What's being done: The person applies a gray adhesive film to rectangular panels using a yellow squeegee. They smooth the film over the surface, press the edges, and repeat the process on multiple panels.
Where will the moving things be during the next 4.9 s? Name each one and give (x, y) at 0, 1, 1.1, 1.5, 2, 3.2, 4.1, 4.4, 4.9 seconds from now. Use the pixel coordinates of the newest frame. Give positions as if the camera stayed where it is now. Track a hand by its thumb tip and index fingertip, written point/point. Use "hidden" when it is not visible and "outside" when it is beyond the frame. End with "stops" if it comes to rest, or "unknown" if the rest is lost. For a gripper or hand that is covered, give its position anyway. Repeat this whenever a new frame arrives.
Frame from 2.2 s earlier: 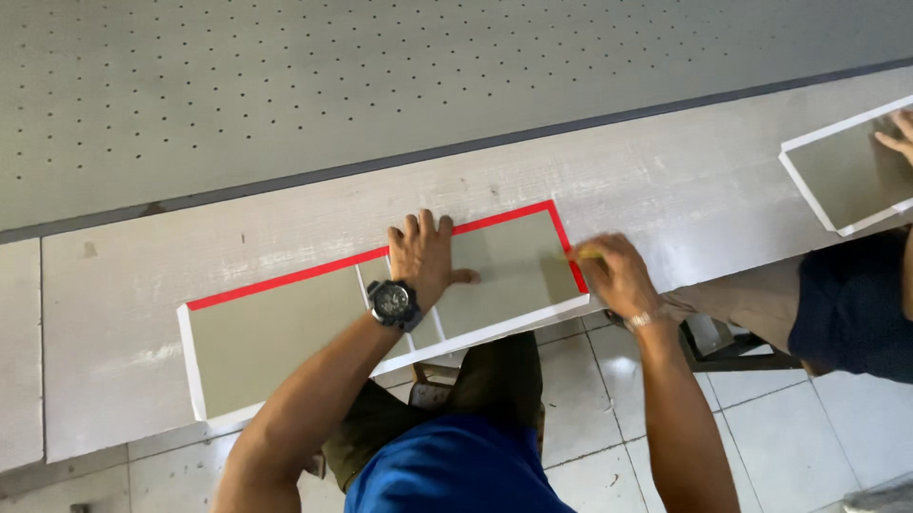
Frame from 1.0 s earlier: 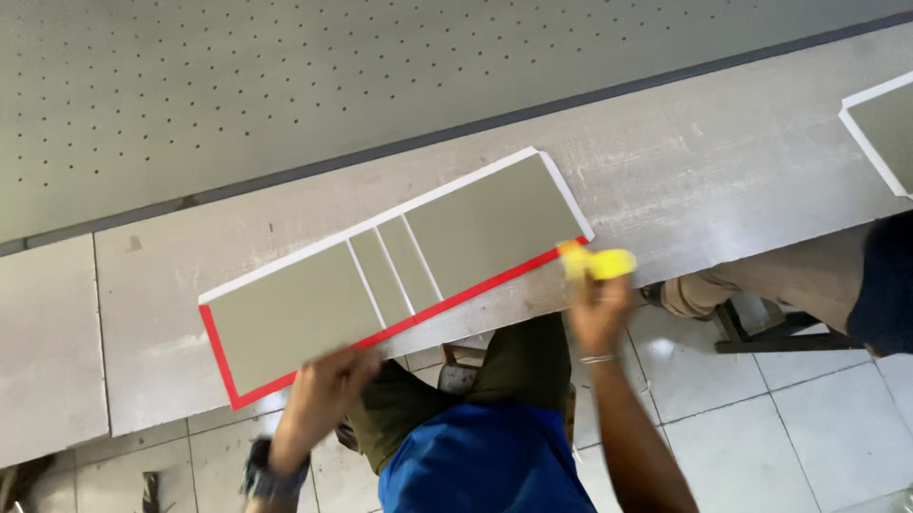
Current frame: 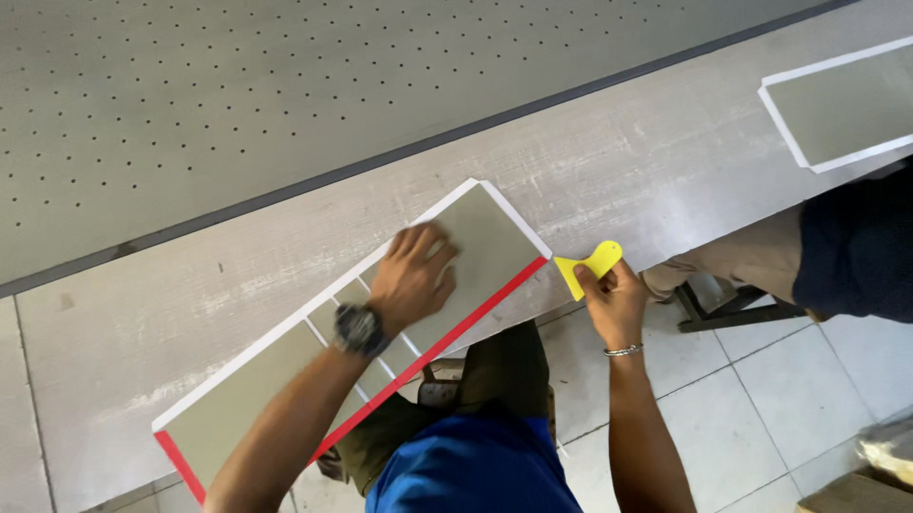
yellow plastic squeegee: (588, 266) (570, 254) (570, 247) (571, 218) (509, 269) (502, 194) (536, 184) (514, 169) (513, 242)
gray panel with red cover: (351, 342) (354, 343) (354, 346) (353, 344) (355, 346) (350, 346) (338, 328) (338, 326) (330, 323)
left hand: (449, 272)/(454, 255) (496, 231)/(507, 221) (496, 226)/(507, 221) (494, 219)/(509, 219) (478, 203)/(488, 204) (440, 253)/(395, 225) (447, 258)/(418, 233) (449, 258)/(426, 241) (446, 258)/(428, 252)
right hand: (582, 272)/(592, 263) (555, 262)/(566, 255) (556, 248)/(564, 237) (559, 227)/(564, 219) (514, 276)/(508, 264) (497, 204)/(492, 204) (531, 195)/(538, 186) (503, 184)/(509, 174) (521, 248)/(512, 244)

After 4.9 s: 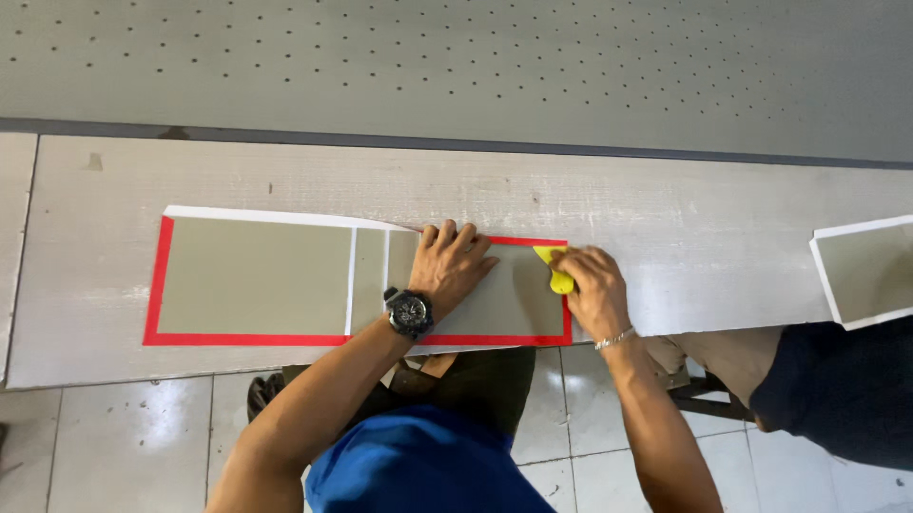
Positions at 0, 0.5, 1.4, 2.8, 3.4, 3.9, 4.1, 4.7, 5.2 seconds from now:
yellow plastic squeegee: (556, 268) (511, 260) (606, 213) (606, 253) (623, 245) (617, 242) (606, 242) (566, 230) (595, 224)
gray panel with red cover: (364, 282) (363, 283) (422, 277) (465, 293) (499, 277) (490, 272) (475, 282) stops
gray panel with red cover: outside outside outside outside outside outside (78, 231) stops
left hand: (497, 260)/(482, 249) (474, 289)/(474, 250) (520, 262)/(516, 232) (320, 59)/(304, 43) (3, 244)/outside (20, 223)/outside (330, 232)/(305, 194) (531, 274)/(519, 230) (515, 293)/(510, 240)
right hand: (562, 276)/(556, 269) (520, 268)/(502, 256) (603, 221)/(609, 223) (599, 257)/(599, 262) (615, 246)/(619, 249) (614, 246)/(620, 263) (601, 250)/(609, 243) (571, 235)/(560, 227) (606, 235)/(590, 224)

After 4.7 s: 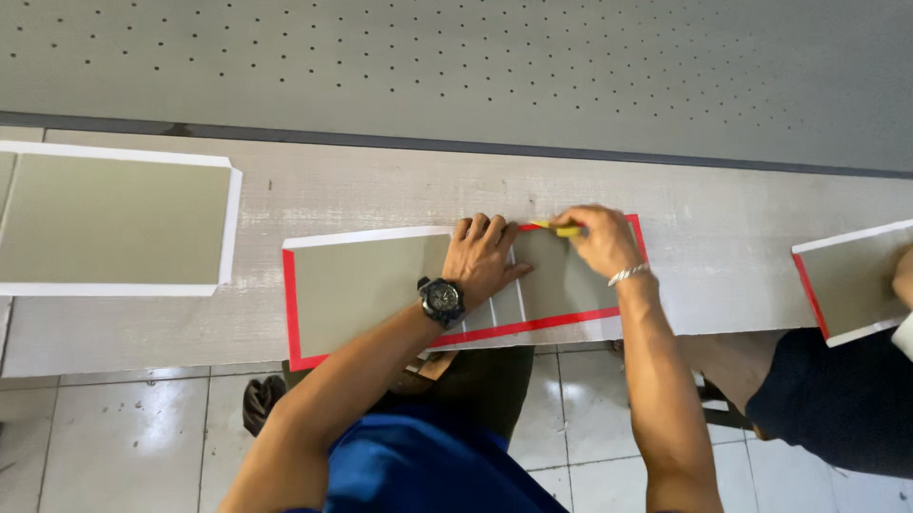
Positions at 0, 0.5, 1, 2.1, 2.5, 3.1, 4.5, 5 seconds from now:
yellow plastic squeegee: (561, 228) (589, 223) (661, 216) (480, 278) (583, 220) (475, 216) (313, 298) (363, 247)
gray panel with red cover: (475, 285) (466, 282) (460, 282) (456, 280) (439, 288) (427, 302) (401, 318) (465, 295)
left hand: (526, 271)/(515, 227) (510, 289)/(505, 237) (504, 279)/(500, 249) (447, 287)/(430, 240) (432, 302)/(419, 251) (377, 294)/(352, 233) (293, 295)/(272, 256) (296, 299)/(294, 256)
right hand: (565, 233)/(555, 225) (600, 234)/(585, 222) (653, 224)/(655, 220) (490, 281)/(473, 273) (577, 231)/(581, 225) (468, 222)/(462, 214) (323, 296)/(311, 298) (367, 251)/(373, 245)

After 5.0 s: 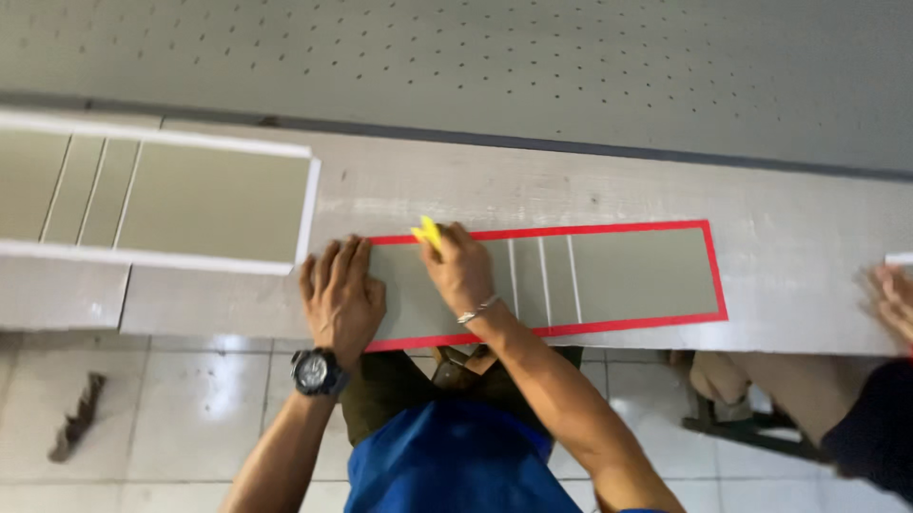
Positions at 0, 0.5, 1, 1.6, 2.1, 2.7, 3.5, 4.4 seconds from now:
yellow plastic squeegee: (429, 234) (798, 258) (745, 266) (567, 44) (641, 169) (655, 337) (576, 250) (676, 214)
gray panel with red cover: (536, 282) (585, 269) (555, 275) outside outside stops
gray panel with red cover: (97, 192) (97, 192) (97, 192) (172, 193) (437, 238) (407, 242) (424, 291) (432, 282)
left hand: (366, 279)/(368, 239) (373, 269)/(377, 231) (364, 228)/(370, 199) (305, 217)/(267, 195) (558, 323)/(535, 265) (562, 212)/(575, 185) (585, 224)/(590, 215) (547, 240)/(527, 193)
right hand: (433, 238)/(439, 233) (785, 253)/(788, 265) (743, 263)/(743, 277) (578, 26)/(574, 28) (627, 175)/(634, 167) (644, 331)/(647, 338) (584, 263)/(581, 255) (663, 226)/(672, 227)

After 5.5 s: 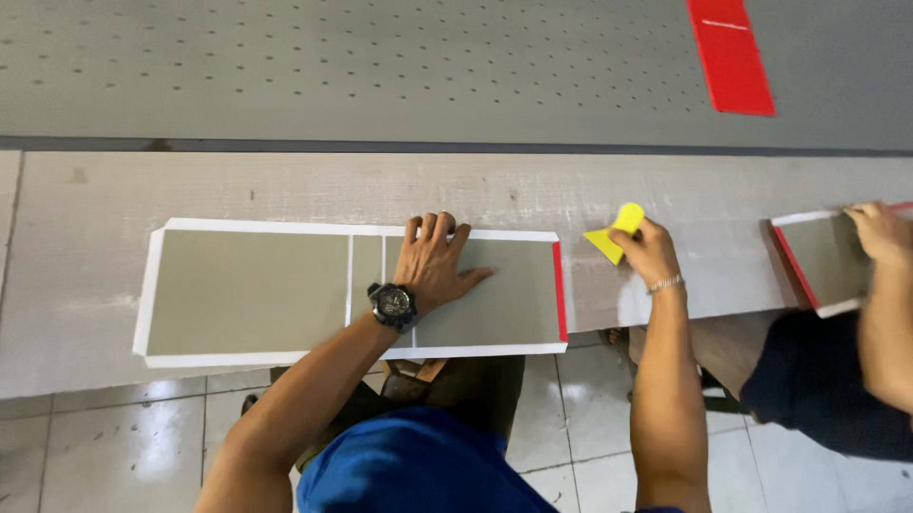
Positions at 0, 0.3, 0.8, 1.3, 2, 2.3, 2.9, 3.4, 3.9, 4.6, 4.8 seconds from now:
yellow plastic squeegee: (615, 234) (545, 212) (551, 287) (468, 255) (570, 216) (510, 267) (488, 226) (554, 262) (471, 252) (447, 244) (471, 240)
gray panel with red cover: (359, 291) (367, 288) (366, 293) (365, 292) (441, 282) (461, 283) (457, 282) (465, 288) (507, 279) stops
left hand: (489, 275)/(465, 231) (491, 269)/(473, 226) (483, 272)/(478, 242) (464, 281)/(465, 253) (466, 272)/(450, 222) (481, 270)/(467, 229) (459, 283)/(454, 243) (403, 288)/(374, 223) (456, 282)/(433, 234) (427, 288)/(421, 248) (415, 276)/(415, 244)
right hand: (605, 236)/(615, 232) (539, 231)/(539, 220) (565, 293)/(553, 281) (477, 267)/(470, 257) (557, 224)/(556, 215) (519, 275)/(506, 263) (501, 239)/(495, 234) (548, 256)/(549, 250) (482, 264)/(460, 254) (468, 256)/(457, 244) (469, 242)/(474, 235)

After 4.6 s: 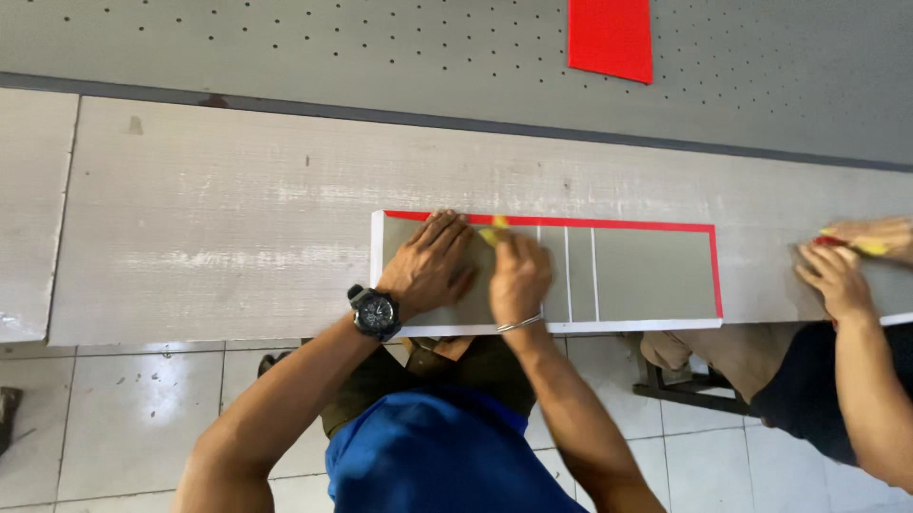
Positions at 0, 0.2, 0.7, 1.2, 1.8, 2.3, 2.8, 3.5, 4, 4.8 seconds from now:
yellow plastic squeegee: (494, 231) (520, 229) (429, 235) (430, 201) (764, 247) (763, 278) (766, 281) (624, 248) (627, 261) (630, 278)
gray panel with red cover: (556, 272) (554, 274) (552, 276) (561, 280) (566, 278) (520, 258) (361, 265) (391, 283) (388, 286) (383, 290)
left hand: (473, 273)/(471, 233) (461, 261)/(465, 228) (423, 259)/(401, 210) (414, 263)/(404, 219) (510, 246)/(478, 202) (497, 224)/(492, 226) (420, 301)/(436, 309) (541, 226)/(581, 191) (560, 226)/(599, 203) (561, 223)/(597, 195)
right hand: (513, 244)/(504, 231) (517, 231)/(522, 224) (443, 240)/(430, 237) (430, 208)/(440, 200) (757, 250)/(760, 249) (759, 272)/(759, 267) (764, 276)/(764, 266) (606, 256)/(616, 255) (616, 261)/(622, 258) (622, 276)/(628, 280)

